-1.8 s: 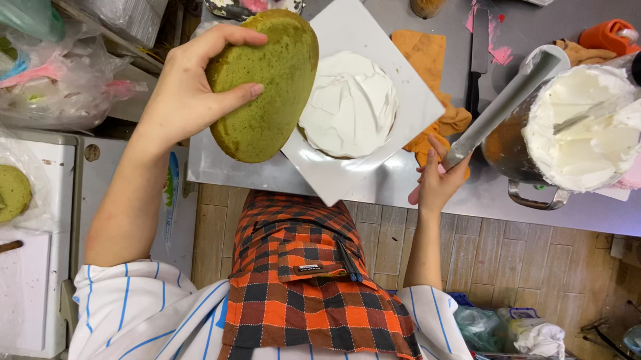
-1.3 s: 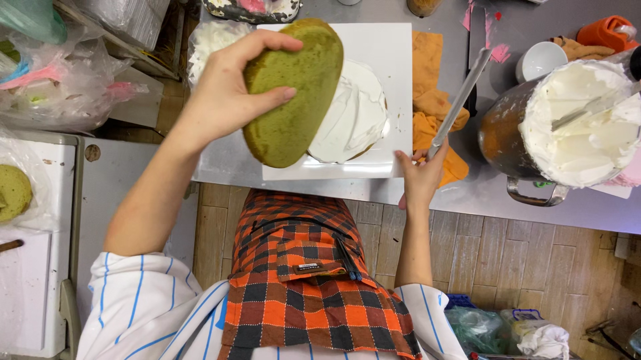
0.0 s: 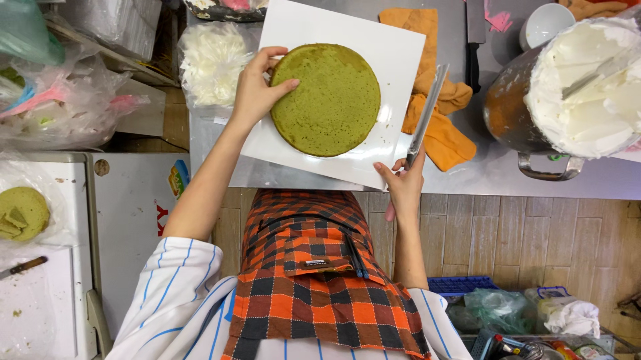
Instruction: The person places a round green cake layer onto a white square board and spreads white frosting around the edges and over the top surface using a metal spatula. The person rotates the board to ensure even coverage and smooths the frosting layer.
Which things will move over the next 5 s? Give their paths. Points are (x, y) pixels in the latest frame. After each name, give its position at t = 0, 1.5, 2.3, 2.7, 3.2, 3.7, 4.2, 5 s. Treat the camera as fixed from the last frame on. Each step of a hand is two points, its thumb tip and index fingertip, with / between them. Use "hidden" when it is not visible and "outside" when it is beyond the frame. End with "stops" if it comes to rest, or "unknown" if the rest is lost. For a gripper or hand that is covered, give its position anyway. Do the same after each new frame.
round green cake layer: (324, 99) (348, 101) (371, 89) (362, 77) (348, 78) (330, 77) (332, 89) (331, 86)
white square cake board: (329, 96) (343, 99) (357, 92) (349, 86) (336, 85) (320, 91) (324, 96) (321, 98)
metal icing spatula with pink handle: (419, 135) (569, 114) outside (608, 155) (541, 124) (323, 89) (329, 81) (340, 89)
left hand: (297, 84)/(286, 50) (266, 94)/(248, 64) (277, 136)/(276, 117) (288, 158)/(289, 143) (296, 157)/(293, 138) (320, 161)/(312, 143) (317, 162)/(312, 139) (293, 138)/(285, 118)
right hand: (376, 165)/(417, 139) (572, 167)/(579, 165) outside (595, 160)/(606, 143) (532, 155)/(552, 120) (319, 96)/(327, 91) (339, 87)/(346, 82) (339, 97)/(343, 97)

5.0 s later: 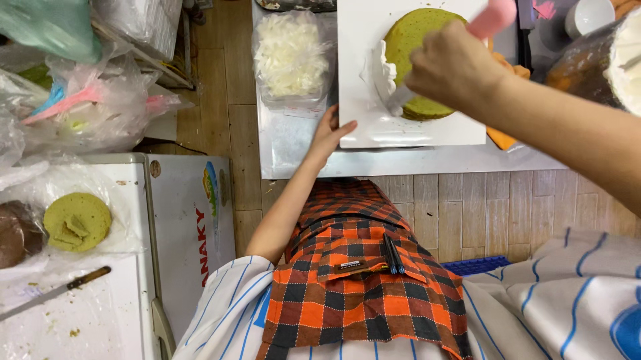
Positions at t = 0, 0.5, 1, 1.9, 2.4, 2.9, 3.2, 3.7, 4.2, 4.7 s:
round green cake layer: (426, 60) (438, 71) (438, 71) (449, 75) (472, 75) (468, 87) (468, 88) (470, 74) (467, 82) (463, 82)
white square cake board: (412, 74) (425, 74) (425, 74) (439, 75) (456, 79) (450, 81) (449, 80) (445, 79) (446, 75) (437, 76)
metal icing spatula with pink handle: (441, 62) (436, 92) outside outside (454, 66) (456, 56) (450, 48) (480, 60) (463, 49) (461, 50)
left hand: (356, 123)/(338, 105) (338, 109)/(322, 91) (387, 157)/(392, 144) (430, 192)/(432, 175) (425, 196)/(439, 171) (427, 197)/(439, 177) (437, 196)/(445, 183) (438, 196)/(438, 188) (440, 195)/(435, 189) (444, 191)/(440, 187)
right hand: (438, 71)/(444, 71) (465, 83)/(461, 74) outside outside (455, 78)/(459, 77) (458, 61)/(464, 60) (452, 50)/(459, 48) (492, 57)/(481, 46) (462, 54)/(463, 56) (454, 56)/(453, 54)

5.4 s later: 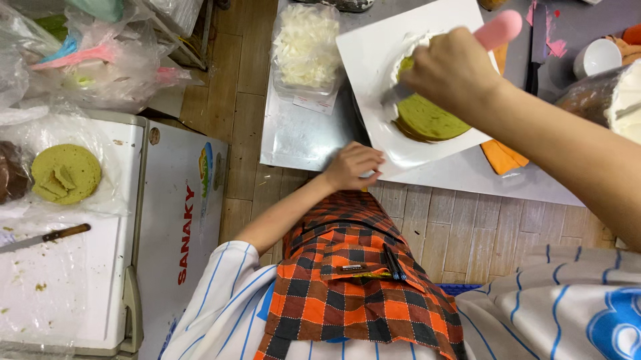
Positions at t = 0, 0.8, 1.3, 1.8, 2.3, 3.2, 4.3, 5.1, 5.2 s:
round green cake layer: (435, 98) (437, 87) (437, 87) (437, 87) (419, 91) (429, 101) (416, 88) stops
white square cake board: (423, 86) (424, 83) (424, 83) (424, 83) (411, 89) (419, 89) (408, 93) stops
metal icing spatula with pink handle: (441, 68) (546, 57) outside outside (526, 111) (427, 62) (410, 104) (414, 104) (429, 101)
left hand: (382, 170)/(377, 170) (360, 155)/(354, 157) (415, 190)/(410, 186) (398, 196)/(393, 192) (369, 155)/(377, 165) (380, 151)/(381, 153) (343, 119)/(350, 126) (371, 163)/(370, 154) (363, 160)/(361, 150)
right hand: (430, 85)/(438, 87) (563, 83)/(568, 70) outside outside (556, 136)/(543, 112) (418, 82)/(424, 79) (411, 107)/(416, 104) (409, 113)/(418, 112) (416, 113)/(425, 111)

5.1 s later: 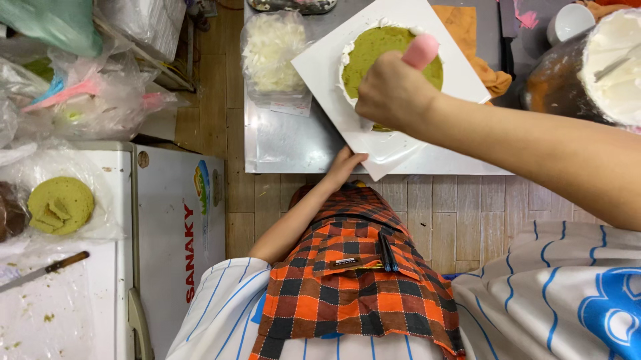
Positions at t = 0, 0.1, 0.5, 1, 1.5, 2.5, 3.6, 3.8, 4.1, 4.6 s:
round green cake layer: (391, 72) (393, 73) (388, 80) (388, 80) (388, 80) (386, 69) (373, 65) (378, 83) stops
white square cake board: (391, 78) (395, 77) (390, 82) (390, 82) (390, 82) (386, 77) (380, 77) stops
metal icing spatula with pink handle: (391, 85) (404, 79) outside outside (551, 134) (635, 167) (372, 76) (353, 60) (346, 50) (351, 58)
metal mixing bowl of frosting: (593, 72) (593, 72) (593, 72) (602, 87) (587, 105) (580, 108) stops
long pink-handled mixing spatula: (619, 62) (619, 62) (619, 62) (619, 62) outside outside stops
left hand: (365, 154)/(364, 144) (357, 152)/(355, 142) (326, 142)/(330, 134) (320, 150)/(329, 150) (331, 152)/(339, 154) (306, 119)/(310, 110) (323, 141)/(326, 137) (324, 138)/(328, 133) (328, 144)/(332, 137) (335, 152)/(339, 144)
right hand: (387, 95)/(396, 92) (393, 93)/(401, 89) outside (614, 156)/(608, 145) (516, 137)/(510, 130) (639, 177)/(633, 161) (375, 89)/(375, 88) (357, 73)/(360, 72) (354, 65)/(357, 64) (355, 65)/(359, 61)

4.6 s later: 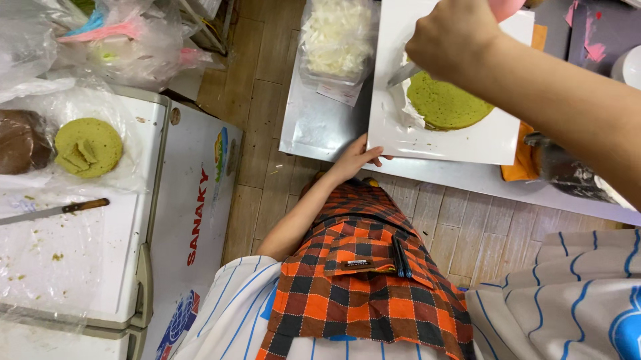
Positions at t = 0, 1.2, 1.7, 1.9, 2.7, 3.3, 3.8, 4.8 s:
round green cake layer: (451, 90) (440, 60) (445, 70) (436, 68) (433, 65) (454, 65) (466, 85) (463, 78)
white square cake board: (449, 82) (443, 82) (447, 84) (439, 83) (435, 80) (445, 83) (460, 88) (455, 90)
metal icing spatula with pink handle: (441, 52) (479, 87) outside outside outside (498, 86) (489, 73) (492, 70)
left hand: (382, 148)/(385, 141) (355, 115)/(356, 106) (417, 165)/(414, 167) (422, 166)/(417, 166) (412, 164)/(408, 157) (414, 160)/(411, 157) (408, 155)/(411, 154) (391, 138)/(394, 136)
right hand: (443, 60)/(448, 57) (478, 99)/(482, 101) outside outside outside (505, 96)/(505, 97) (483, 75)/(494, 76) (495, 86)/(503, 91)

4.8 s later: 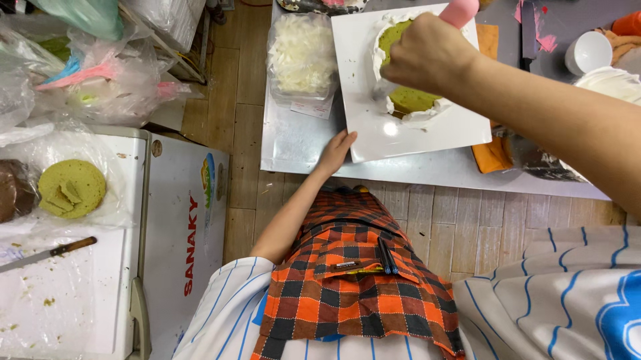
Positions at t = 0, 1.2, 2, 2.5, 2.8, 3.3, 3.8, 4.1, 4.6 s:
round green cake layer: (416, 70) (399, 57) (399, 57) (411, 59) (426, 59) (423, 67) (424, 64) (419, 67) (434, 70)
white square cake board: (411, 82) (395, 72) (395, 72) (409, 76) (417, 74) (416, 78) stops
metal icing spatula with pink handle: (421, 55) outside outside (431, 66) (434, 57) (415, 47) (416, 63) (412, 49) (424, 45)
left hand: (354, 133)/(358, 132) (339, 134)/(345, 135) (337, 133)/(341, 134) (334, 110)/(332, 104) (339, 105)/(336, 97) (360, 137)/(360, 134) (379, 154)/(381, 156) (363, 144)/(362, 141) (354, 127)/(349, 122)
right hand: (427, 69)/(434, 73) outside outside (439, 68)/(437, 70) (432, 59)/(438, 59) (425, 60)/(429, 57) (418, 68)/(423, 66) (421, 56)/(428, 54) (431, 58)/(437, 57)

